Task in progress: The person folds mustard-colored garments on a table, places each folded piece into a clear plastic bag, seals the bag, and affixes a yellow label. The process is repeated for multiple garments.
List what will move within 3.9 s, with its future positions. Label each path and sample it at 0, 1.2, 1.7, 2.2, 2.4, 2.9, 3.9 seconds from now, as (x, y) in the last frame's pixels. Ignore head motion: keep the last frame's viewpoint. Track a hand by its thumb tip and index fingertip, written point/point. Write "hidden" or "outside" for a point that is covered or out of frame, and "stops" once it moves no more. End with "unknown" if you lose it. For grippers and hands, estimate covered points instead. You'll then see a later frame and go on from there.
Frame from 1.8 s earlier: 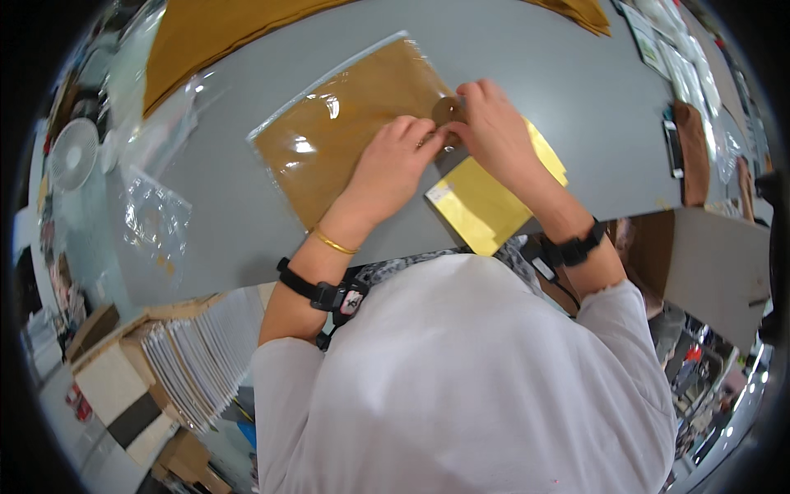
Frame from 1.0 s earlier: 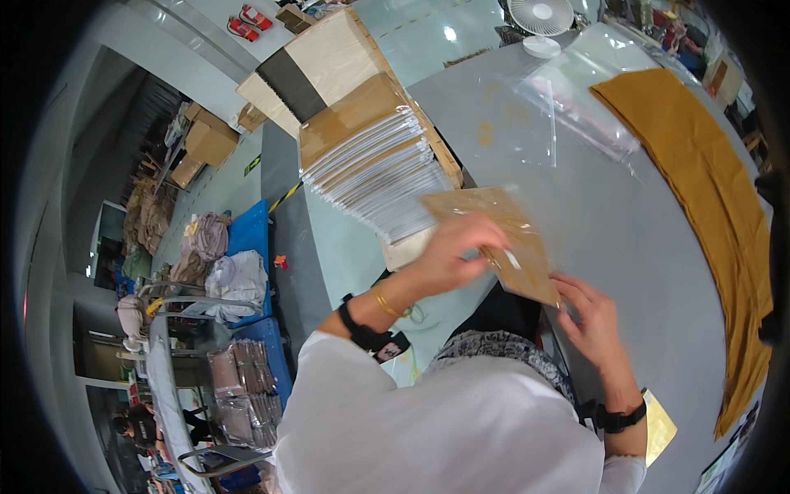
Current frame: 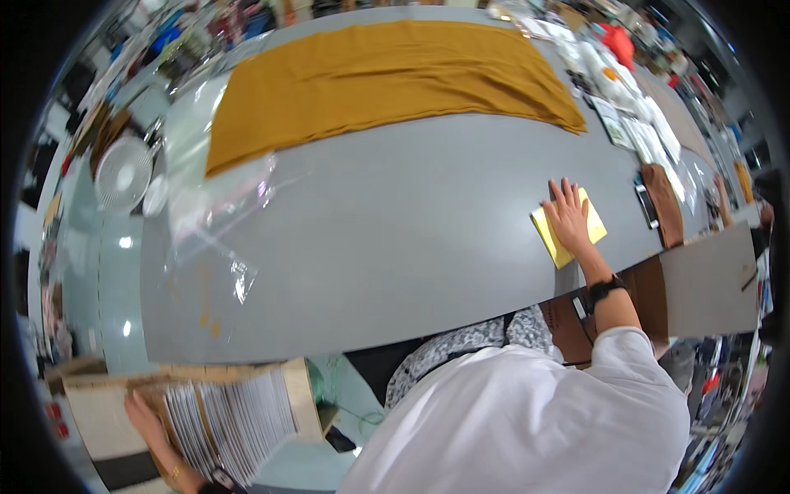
bagged mustard garment: (158, 417) hidden hidden hidden hidden hidden (160, 441)
yellow label sheet: (569, 226) (594, 181) stops
mustard garment: (395, 72) (448, 125) (394, 248) (429, 220) (441, 212) (417, 256) (409, 325)
left hand: (135, 391)/(128, 391) (211, 160)/(222, 157) (235, 199)/(228, 182) (561, 224)/(559, 221) (579, 217)/(574, 214) (408, 155)/(423, 147) (405, 242)/(383, 228)
right hand: (544, 204)/(554, 182) (559, 213)/(561, 207) (570, 212)/(575, 213) (571, 219)/(569, 219) (575, 230)/(567, 218) (609, 291)/(614, 300) (495, 191)/(490, 185)

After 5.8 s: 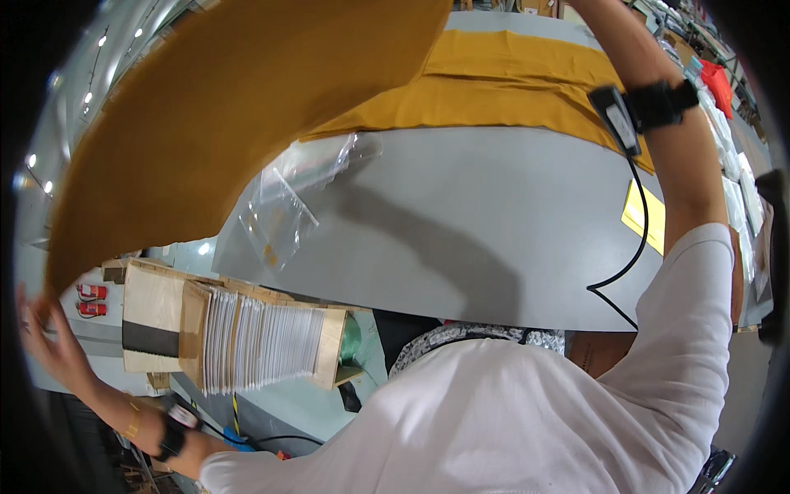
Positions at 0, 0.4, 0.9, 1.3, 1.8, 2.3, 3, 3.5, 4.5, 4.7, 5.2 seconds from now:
mustard garment: (235, 105) (412, 209) (479, 219) (467, 233) (458, 221) (461, 186) (469, 209) (451, 211) (500, 201) stops
clear plastic bag: (276, 220) (276, 220) (276, 220) (276, 220) (276, 220) (276, 220) (276, 220) (276, 220) (274, 220) (338, 170) (443, 240)
left hand: (44, 302)/(38, 289) (396, 379)/(407, 361) (418, 322)/(425, 301) (268, 301)/(267, 300) (328, 279)/(318, 239) (325, 174)/(321, 173) (410, 212)/(407, 199) (405, 208)/(394, 186) (302, 221)/(298, 217) (327, 226)/(331, 216) (389, 234)/(390, 224)
right hand: outside (538, 97)/(532, 93) (546, 316)/(546, 306) (596, 298)/(592, 294) (564, 304)/(570, 269) (557, 150)/(570, 158) (536, 188)/(539, 168) (478, 237)/(495, 196) (470, 248)/(462, 209) (417, 228)/(400, 205) (408, 235)/(410, 221)

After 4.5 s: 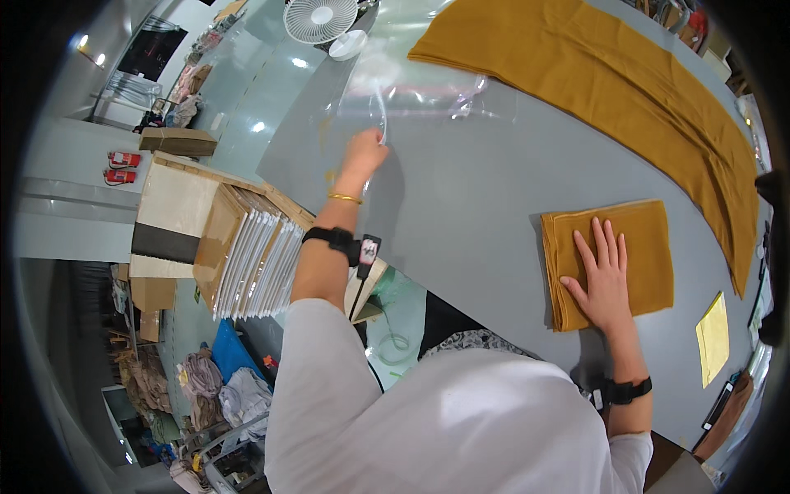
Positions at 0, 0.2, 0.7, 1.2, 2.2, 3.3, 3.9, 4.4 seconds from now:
mustard garment: (607, 263) (607, 263) (607, 263) (607, 263) (607, 263) (592, 277) (553, 266) (508, 217)
clear plastic bag: (352, 138) (475, 126) (600, 333) (633, 354) (564, 281) (526, 200) (540, 235) (513, 220)
left hand: (384, 148)/(381, 142) (427, 182)/(437, 173) (524, 257)/(533, 248) (561, 272)/(571, 265) (444, 215)/(451, 176) (541, 242)/(548, 218) (525, 211)/(557, 193) (533, 348)/(551, 313)
right hand: (568, 276)/(582, 232) (540, 243)/(538, 211) (545, 271)/(559, 260) (578, 285)/(589, 274) (608, 329)/(618, 331) (565, 269)/(578, 242) (520, 267)/(534, 237) (537, 258)/(519, 232)

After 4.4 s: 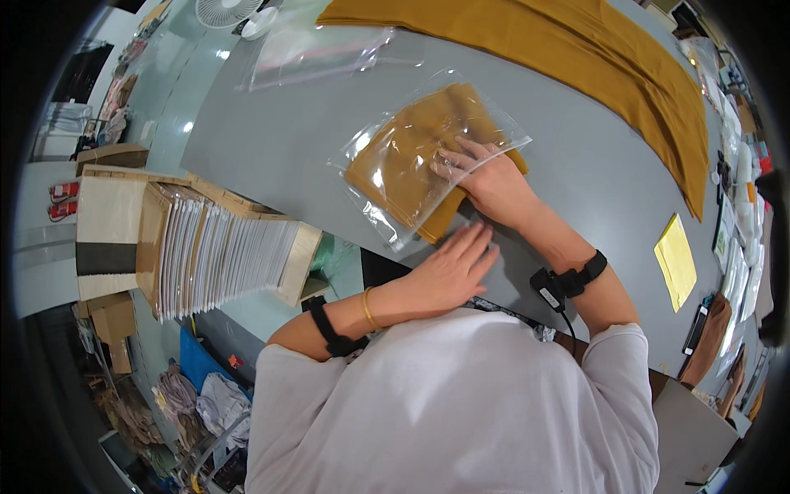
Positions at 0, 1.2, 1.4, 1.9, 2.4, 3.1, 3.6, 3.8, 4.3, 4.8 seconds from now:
yellow label sheet: (675, 259) (675, 259) (675, 259) (675, 259) (675, 259) (675, 259) (675, 259) (677, 262) (648, 265) (657, 270)
mustard garment: (426, 158) (397, 153) (396, 157) (389, 158) (388, 161) (394, 165) (488, 188) (513, 138) (532, 123) (532, 123)
clear plastic bag: (426, 154) (401, 155) (400, 158) (393, 160) (390, 163) (395, 166) (489, 188) (513, 137) (533, 123) (533, 123)
small white label: hidden hidden hidden hidden hidden hidden hidden (673, 216) (623, 209) (629, 218)
left hand: (478, 288)/(489, 249) (417, 186)/(431, 150) (416, 187)/(432, 152) (431, 212)/(443, 173) (374, 256)/(382, 243) (378, 264)/(372, 261) (442, 220)/(470, 196) (496, 187)/(509, 152) (622, 212)/(619, 199) (633, 222)/(632, 224)
right hand: (464, 195)/(440, 171) (406, 247)/(395, 201) (413, 253)/(397, 203) (464, 174)/(463, 145) (415, 256)/(405, 238) (503, 137)/(494, 128) (607, 204)/(625, 185) (653, 251)/(672, 253) (628, 251)/(636, 245) (634, 229)/(636, 228)

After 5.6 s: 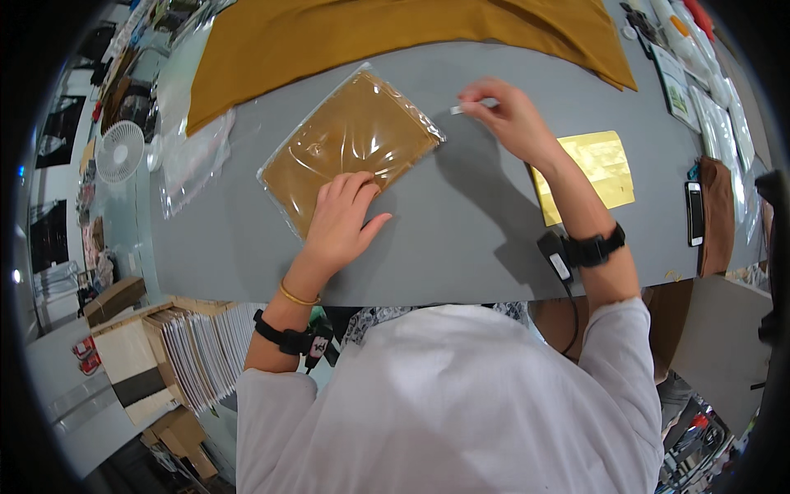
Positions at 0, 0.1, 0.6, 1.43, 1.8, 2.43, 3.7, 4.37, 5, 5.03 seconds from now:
mustard garment: (351, 148) (346, 156) (337, 160) (311, 260) (199, 348) (159, 343) hidden hidden hidden hidden
clear plastic bag: (351, 147) (346, 155) (336, 159) (311, 259) (199, 347) (160, 342) hidden hidden hidden hidden
small white label: (457, 110) (422, 131) (426, 152) (340, 318) (211, 413) hidden hidden hidden hidden hidden
mustard garment: (401, 20) (401, 20) (401, 20) (401, 20) (401, 20) (401, 20) outside (349, 165) (360, 144) (360, 143)
left hand: (383, 215)/(377, 187) (377, 209)/(376, 185) (402, 182)/(415, 165) (299, 282)/(297, 276) (196, 358)/(186, 349) (179, 359)/(162, 351) (309, 19)/(336, 21) (145, 163)/(138, 157) (540, 178)/(539, 170) (544, 178)/(542, 170)
right hand: (466, 106)/(467, 107) (428, 126)/(432, 124) (429, 150)/(436, 149) (336, 210)/(316, 185) (218, 326)/(203, 314) (245, 326)/(233, 316) (655, 23)/(652, 20) (579, 149)/(585, 153) (569, 176)/(573, 174) (568, 176)/(573, 175)

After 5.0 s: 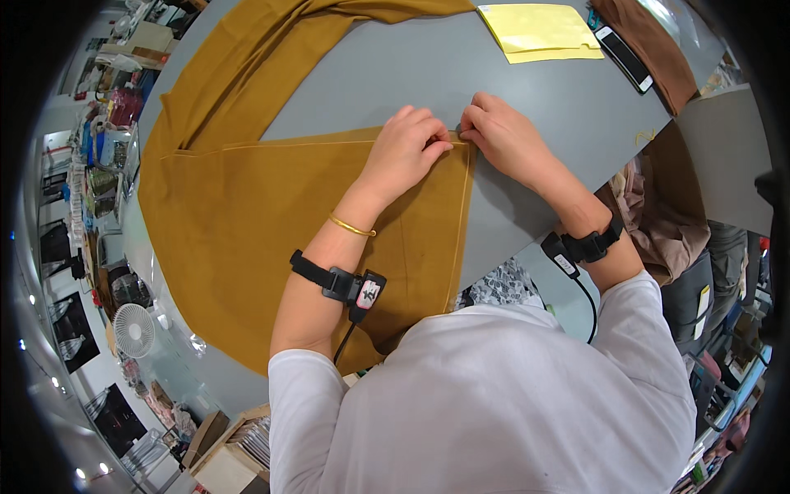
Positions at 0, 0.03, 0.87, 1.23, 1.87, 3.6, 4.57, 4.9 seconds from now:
mustard garment: (290, 222) (290, 221) (284, 256) (306, 277) (327, 331) (109, 398) (269, 344) (286, 309)
left hand: (443, 146)/(436, 141) (445, 144)/(437, 139) (396, 150)/(395, 131) (259, 196)/(260, 192) (293, 259)/(278, 258) outside (330, 348)/(316, 330) (284, 392)/(269, 386)
right hand: (468, 123)/(472, 118) (468, 123)/(472, 119) (527, 154)/(529, 147) (599, 155)/(594, 148) (354, 167)/(341, 158) (37, 196)/(39, 199) (434, 300)/(414, 300) (470, 263)/(450, 272)

